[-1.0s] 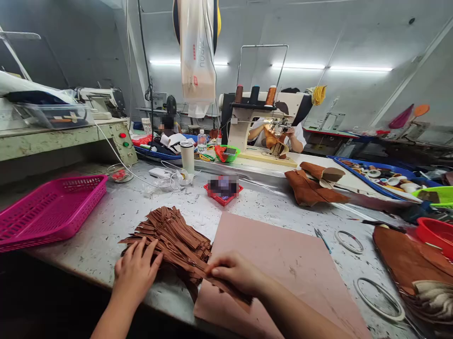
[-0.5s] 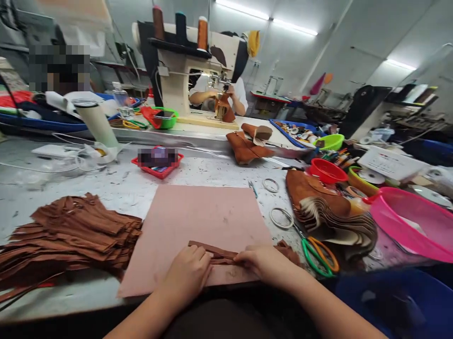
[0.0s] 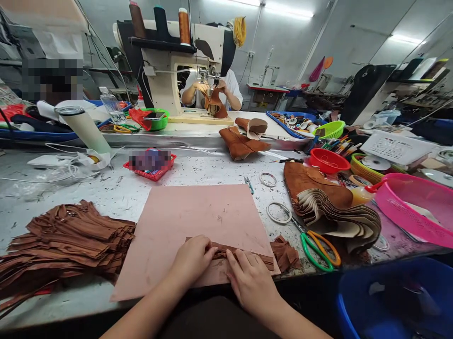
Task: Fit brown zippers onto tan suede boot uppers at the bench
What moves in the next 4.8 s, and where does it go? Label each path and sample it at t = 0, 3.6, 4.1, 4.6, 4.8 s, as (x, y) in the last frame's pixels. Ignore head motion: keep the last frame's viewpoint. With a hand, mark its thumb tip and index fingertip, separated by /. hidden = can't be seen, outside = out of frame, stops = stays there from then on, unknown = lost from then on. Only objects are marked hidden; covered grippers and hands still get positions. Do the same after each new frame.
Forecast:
tan suede boot upper: hidden outside outside (232, 333) (211, 325)
left hand: (214, 246)/(211, 255) (205, 332)/(205, 329) unknown

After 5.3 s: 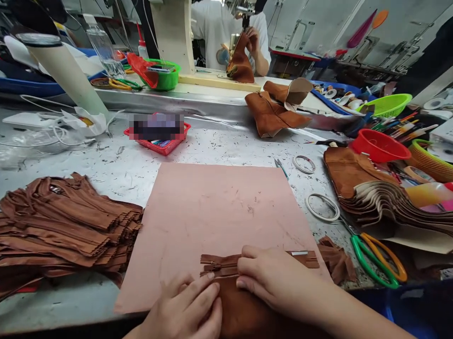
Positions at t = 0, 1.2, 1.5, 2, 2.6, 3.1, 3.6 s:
brown zipper: (237, 262) (239, 260) (241, 259) (240, 258) (248, 254) stops
tan suede boot upper: (244, 309) (235, 299) (243, 300) (248, 300) (267, 302) (287, 300) (294, 304)
left hand: (212, 309)/(219, 305) (203, 298)/(215, 294) (217, 299)/(224, 282) (240, 305)/(233, 274) (253, 323)/(246, 269) (271, 321)/(261, 277) (268, 319)/(270, 275)
right hand: (237, 277)/(243, 282) (240, 274)/(250, 279) (244, 268)/(253, 277) (246, 266)/(253, 270) (263, 259)/(269, 268) (284, 257)/(294, 269) (281, 253)/(288, 261)

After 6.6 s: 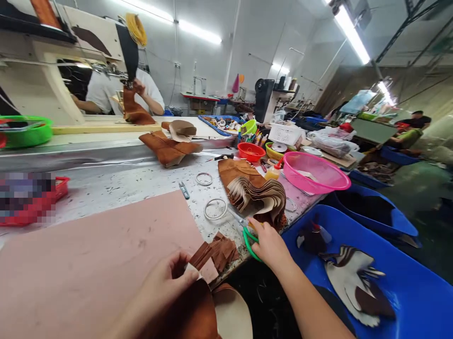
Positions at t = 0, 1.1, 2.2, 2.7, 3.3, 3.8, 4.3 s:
brown zipper: (201, 256) (138, 316) (155, 305) (135, 317) (103, 337) outside outside
tan suede boot upper: (202, 311) (209, 311) (223, 301) (218, 302) (184, 313) (175, 326) outside
green and orange scissors: (248, 234) (239, 301) (252, 238) stops
thin white tape roll: (215, 209) (215, 209) (207, 221) (205, 186) stops
bunch of brown zipper offcuts: (224, 250) (224, 250) hidden (226, 252) (220, 234) (216, 231) (216, 231)
left hand: (199, 273)/(198, 269) (212, 268)/(200, 263) (214, 285)/(224, 251) (208, 287)/(217, 260) (184, 279)/(193, 262) (184, 276)/(181, 282) (179, 288)/(183, 293)
right hand: (259, 243)/(250, 220) (244, 316)/(222, 305) (208, 230)/(208, 232) (211, 239)/(203, 221) (214, 247)/(214, 231) (191, 272)/(184, 266) (188, 275)/(187, 284)

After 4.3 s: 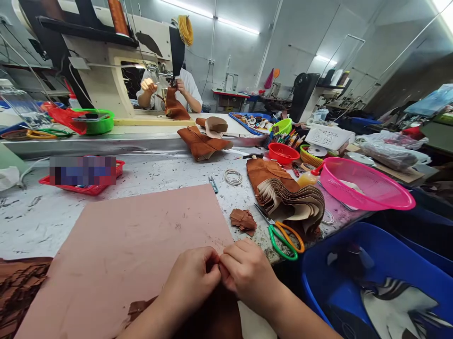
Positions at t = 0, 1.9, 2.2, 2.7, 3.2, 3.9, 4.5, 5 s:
brown zipper: (142, 307) hidden (163, 263) (168, 251) (122, 285) (117, 302) (115, 302) (136, 292)
tan suede boot upper: (216, 315) (131, 220) (161, 259) (157, 246) (144, 259) (155, 259) (154, 262) (157, 265)
left hand: (213, 268)/(217, 274) (46, 293)/(73, 283) (135, 301)/(126, 315) (131, 286)/(125, 294) (129, 245)/(148, 240) outside/(120, 324) outside/(116, 327) outside/(127, 321)
right hand: (223, 259)/(221, 267) (176, 235)/(176, 224) (196, 257)/(196, 259) (129, 289)/(127, 291) (152, 238)/(141, 263) (119, 285)/(126, 280) (125, 285)/(132, 285) (146, 271)/(155, 273)

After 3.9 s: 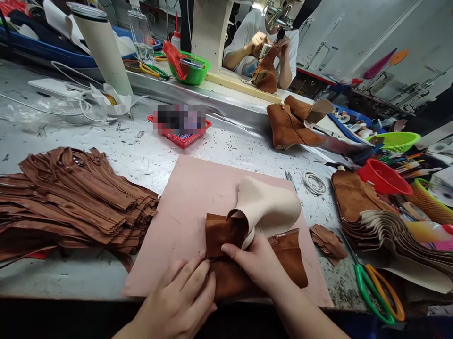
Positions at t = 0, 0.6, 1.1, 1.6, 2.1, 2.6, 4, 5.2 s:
brown zipper: (221, 259) (217, 257) (232, 257) (239, 250) (222, 250) (206, 249) (213, 249) (223, 250)
tan suede boot upper: (255, 235) (250, 236) (248, 239) (253, 235) (258, 236) (256, 239) (250, 257) (249, 252)
left hand: (214, 298)/(217, 278) (213, 295)/(217, 280) (226, 310)/(219, 276) (244, 293)/(228, 253) (250, 308)/(235, 251) (255, 315)/(249, 260) (241, 296)/(244, 271) (267, 302)/(270, 270)
right hand: (223, 244)/(222, 239) (222, 244)/(225, 246) (238, 239)/(243, 245) (242, 239)/(243, 240) (262, 230)/(256, 226) (280, 234)/(276, 234) (280, 258)/(275, 244) (284, 247)/(278, 234)

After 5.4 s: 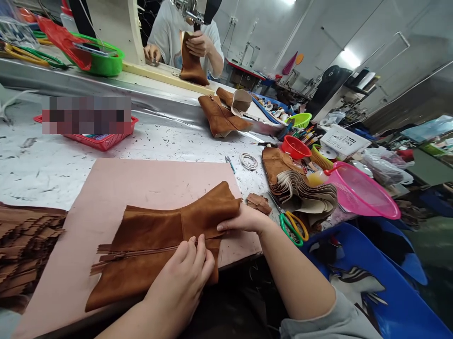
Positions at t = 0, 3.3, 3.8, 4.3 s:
tan suede boot upper: (168, 240) (227, 63) (213, 109) (213, 109)
right hand: (218, 228)/(215, 219) (254, 9)/(244, 0) outside outside

